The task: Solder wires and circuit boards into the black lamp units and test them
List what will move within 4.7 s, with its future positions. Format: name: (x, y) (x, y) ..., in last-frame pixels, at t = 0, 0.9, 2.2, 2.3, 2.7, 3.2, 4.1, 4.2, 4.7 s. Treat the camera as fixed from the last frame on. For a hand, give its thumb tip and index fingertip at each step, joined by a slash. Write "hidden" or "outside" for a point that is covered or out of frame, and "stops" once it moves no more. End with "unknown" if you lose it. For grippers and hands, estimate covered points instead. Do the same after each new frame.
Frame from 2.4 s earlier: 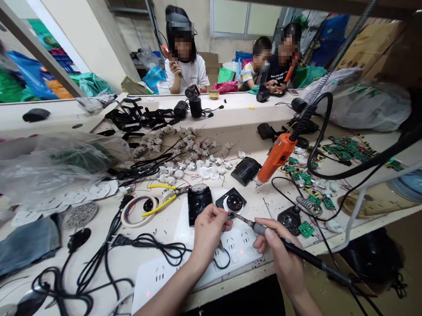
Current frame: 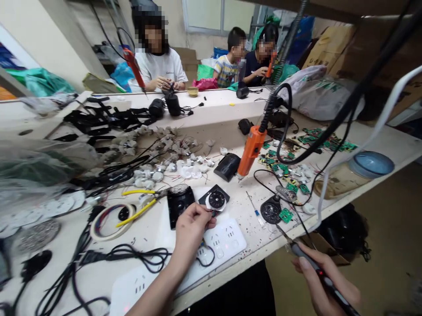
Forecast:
soldering iron: (315, 269) (261, 251) (256, 247) (258, 248) (256, 247) (254, 246) (258, 250) stops
right hand: (301, 258)/(299, 247) (242, 235)/(235, 227) (239, 229)/(233, 222) (241, 230)/(235, 223) (239, 230)/(233, 223) (237, 231)/(231, 222) (248, 238)/(240, 229) stops

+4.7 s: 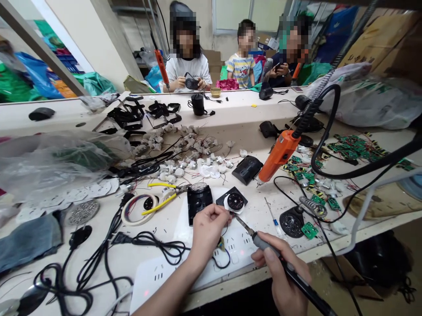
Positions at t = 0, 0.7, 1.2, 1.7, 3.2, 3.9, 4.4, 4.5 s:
soldering iron: (282, 264) (281, 262) (279, 261) (293, 268) (285, 268) (283, 268) (281, 266) (279, 264)
right hand: (268, 248)/(259, 236) (263, 241)/(255, 231) (262, 241)/(254, 230) (278, 251)/(267, 239) (268, 256)/(256, 239) (269, 255)/(257, 238) (264, 250)/(253, 235) (263, 249)/(252, 235)

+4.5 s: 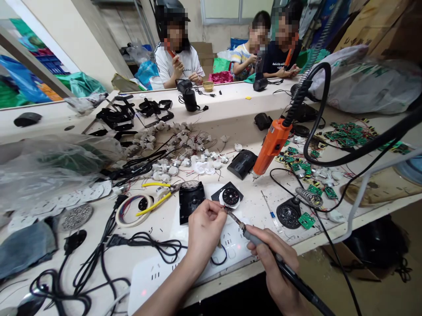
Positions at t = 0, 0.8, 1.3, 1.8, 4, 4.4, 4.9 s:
soldering iron: (274, 257) (267, 257) (262, 253) (260, 251) outside (339, 244) (321, 230)
black power cord with small circuit board: (158, 246) (158, 246) (158, 245) (158, 245) (158, 245) (147, 248) (161, 248)
left hand: (222, 212)/(222, 215) (219, 206)/(217, 212) (218, 206)/(217, 211) (219, 207)/(218, 212) (220, 206)/(218, 211) (222, 209)/(220, 208) (114, 250)/(138, 236)
right hand: (258, 243)/(246, 230) (262, 252)/(257, 235) (249, 241)/(245, 228) (246, 237)/(242, 223) (376, 229)/(364, 226) (308, 211)/(327, 203) (237, 266)/(241, 265)

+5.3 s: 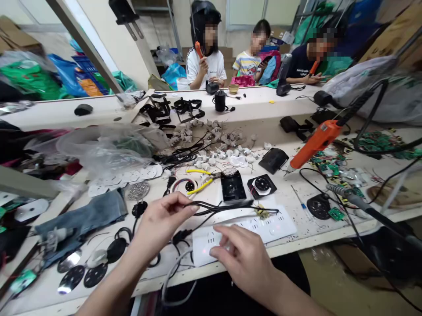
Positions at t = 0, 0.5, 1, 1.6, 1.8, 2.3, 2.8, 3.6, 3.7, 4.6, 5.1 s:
black power cord with small circuit board: (208, 208) (272, 193) (320, 192) (322, 202) (326, 203) (327, 204) (326, 202) (297, 189) (291, 188) (273, 194) (274, 195)
left hand: (200, 207)/(193, 211) (270, 195)/(259, 192) (188, 197)/(181, 195) (231, 242)/(218, 214) (222, 249)/(209, 214) (189, 226)/(190, 218) (184, 219)/(180, 218) (191, 222)/(187, 222) (193, 222)/(190, 223) (192, 241)/(185, 220) (208, 243)/(200, 219)
right hand: (214, 248)/(213, 236) (246, 214)/(249, 224) (290, 212)/(291, 214) (291, 215)/(292, 218) (292, 216)/(293, 218) (292, 215)/(293, 215) (287, 212)/(289, 217) (281, 215)/(285, 220) stops

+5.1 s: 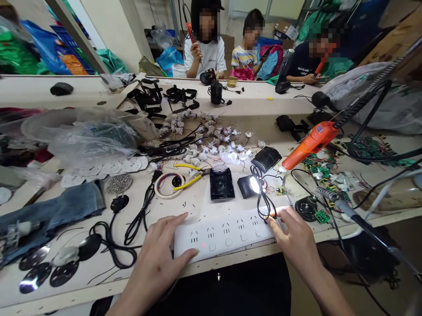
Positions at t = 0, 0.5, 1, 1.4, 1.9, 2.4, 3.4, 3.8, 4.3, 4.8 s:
black power cord with small circuit board: (262, 195) (263, 194) (262, 194) (262, 194) (263, 196) (282, 194) (161, 192) (167, 206) (163, 224) (163, 224)
left hand: (191, 243)/(185, 217) (200, 251)/(198, 219) (209, 241)/(207, 218) (208, 239)/(209, 220) (251, 200)/(249, 183) (267, 191)/(263, 176) (181, 193)/(179, 197) (182, 208)/(175, 213) (214, 186)/(211, 185) (239, 190)/(224, 166)
right hand: (270, 216)/(273, 222) (271, 216)/(272, 221) (271, 214)/(273, 222) (272, 214)/(272, 222) (273, 217)/(271, 222) (286, 211)/(280, 214) (277, 192)/(270, 193) (272, 194)/(265, 196) (254, 195)/(257, 200) (265, 186)/(262, 190)

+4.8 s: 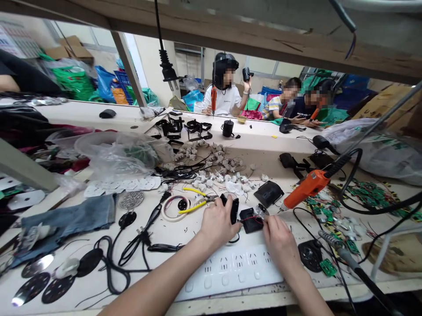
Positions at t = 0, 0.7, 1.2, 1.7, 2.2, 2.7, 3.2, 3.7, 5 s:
round LED and motor module: (262, 212) (258, 209) (247, 206) (216, 221) (216, 225) (216, 226) (216, 227) (215, 228) (214, 230)
black lamp housing half: (230, 209) (224, 211) (216, 215) (202, 229) (204, 232) (206, 232) (209, 231) (209, 231) (211, 236)
left hand: (241, 222)/(229, 195) (219, 228)/(217, 199) (215, 234)/(209, 207) (207, 244)/(201, 212) (209, 246)/(201, 215) (212, 246)/(204, 214) (215, 243)/(208, 216) (218, 242)/(208, 217) (217, 254)/(215, 216)
right hand: (267, 221)/(263, 225) (265, 215)/(262, 222) (247, 212)/(250, 219) (220, 221)/(230, 227) (221, 224)/(229, 230) (221, 227)/(228, 232) (221, 225)/(229, 234) (220, 227)/(227, 236) (224, 230)/(220, 232)

